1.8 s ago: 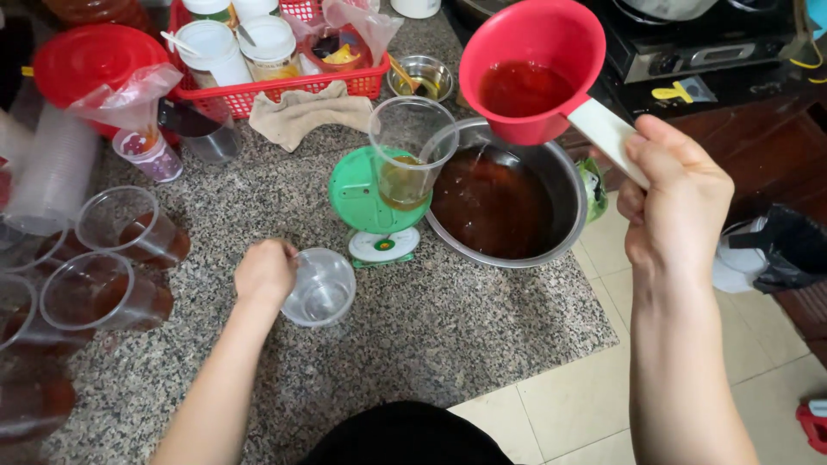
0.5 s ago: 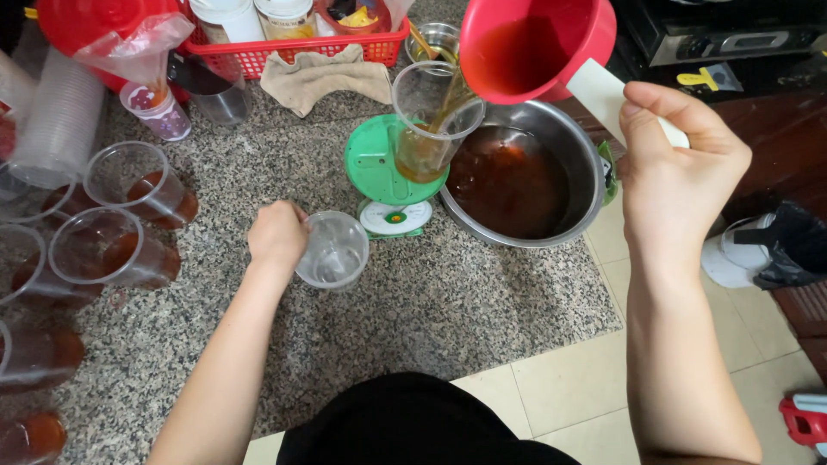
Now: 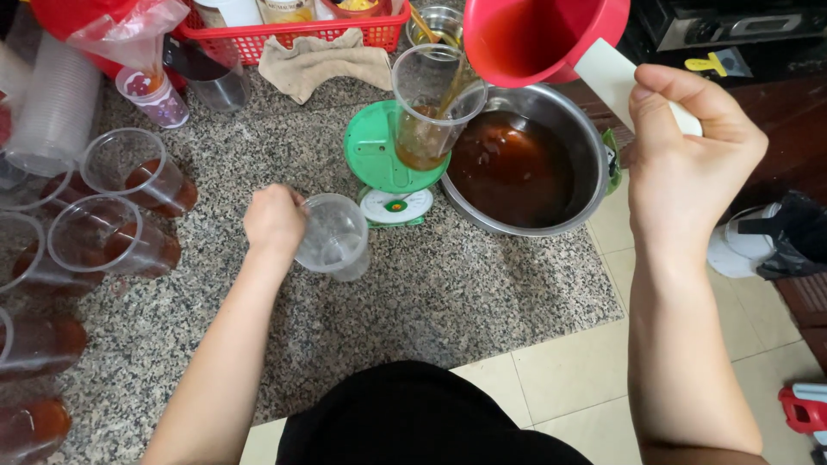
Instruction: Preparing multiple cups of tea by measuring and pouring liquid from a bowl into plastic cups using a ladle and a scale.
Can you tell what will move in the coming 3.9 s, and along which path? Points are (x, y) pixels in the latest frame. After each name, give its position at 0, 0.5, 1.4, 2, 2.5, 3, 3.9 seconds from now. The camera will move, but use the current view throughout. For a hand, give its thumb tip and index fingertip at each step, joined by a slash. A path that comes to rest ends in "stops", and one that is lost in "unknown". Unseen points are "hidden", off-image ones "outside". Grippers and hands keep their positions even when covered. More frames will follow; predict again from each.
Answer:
red plastic ladle with white handle: (543, 32) (538, 38) (526, 47) (523, 45) (520, 46) (522, 47) (593, 62)
clear plastic cup: (332, 235) (325, 228) (319, 215) (323, 191) (325, 187) (330, 176) (425, 236)
short stack of clear plastic cups: (340, 251) (333, 245) (321, 234) stops
left hand: (296, 212)/(299, 211) (288, 204)/(288, 206) (274, 198)/(278, 196) (279, 184)/(279, 185) (283, 176)/(281, 182) (281, 173)/(278, 177) (410, 214)/(386, 210)
right hand: (644, 93)/(645, 76) (639, 94)/(640, 77) (626, 96)/(626, 81) (620, 96)/(616, 80) (618, 96)/(616, 82) (657, 93)/(659, 74) (696, 141)/(699, 126)

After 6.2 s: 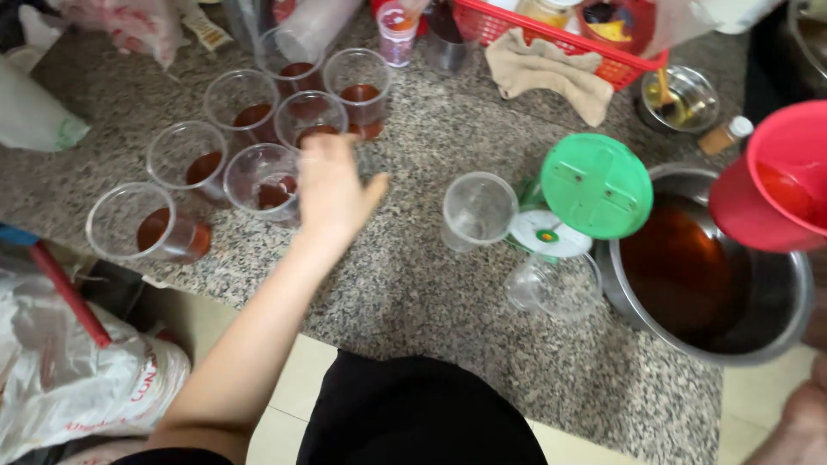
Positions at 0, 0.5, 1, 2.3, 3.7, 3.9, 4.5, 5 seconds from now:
clear plastic cup: (479, 209) (475, 208) (470, 210) (489, 218) (666, 185) (667, 181) (660, 181) (659, 181)
short stack of clear plastic cups: (473, 220) (473, 220) (470, 214) (478, 232) (507, 250) stops
left hand: (381, 183)/(355, 144) (442, 188)/(432, 187) (443, 181)/(441, 180) (457, 205)/(455, 205) (648, 151)/(626, 168) (646, 149)/(626, 168) (636, 149)/(617, 167) (635, 149)/(621, 168)

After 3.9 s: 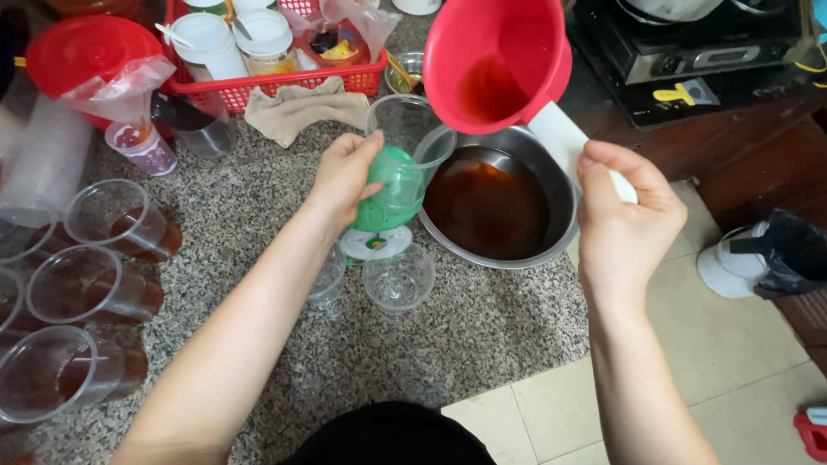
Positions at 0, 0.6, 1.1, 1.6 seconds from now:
red plastic ladle with white handle: (498, 62) (466, 75) (450, 76) (499, 92)
left hand: (375, 134)/(374, 154) (368, 138)/(367, 158) (366, 138)/(371, 156) (354, 142)/(368, 164)
right hand: (590, 162)/(590, 152) (540, 176)/(531, 160) (517, 191)/(510, 178) (572, 165)/(571, 153)

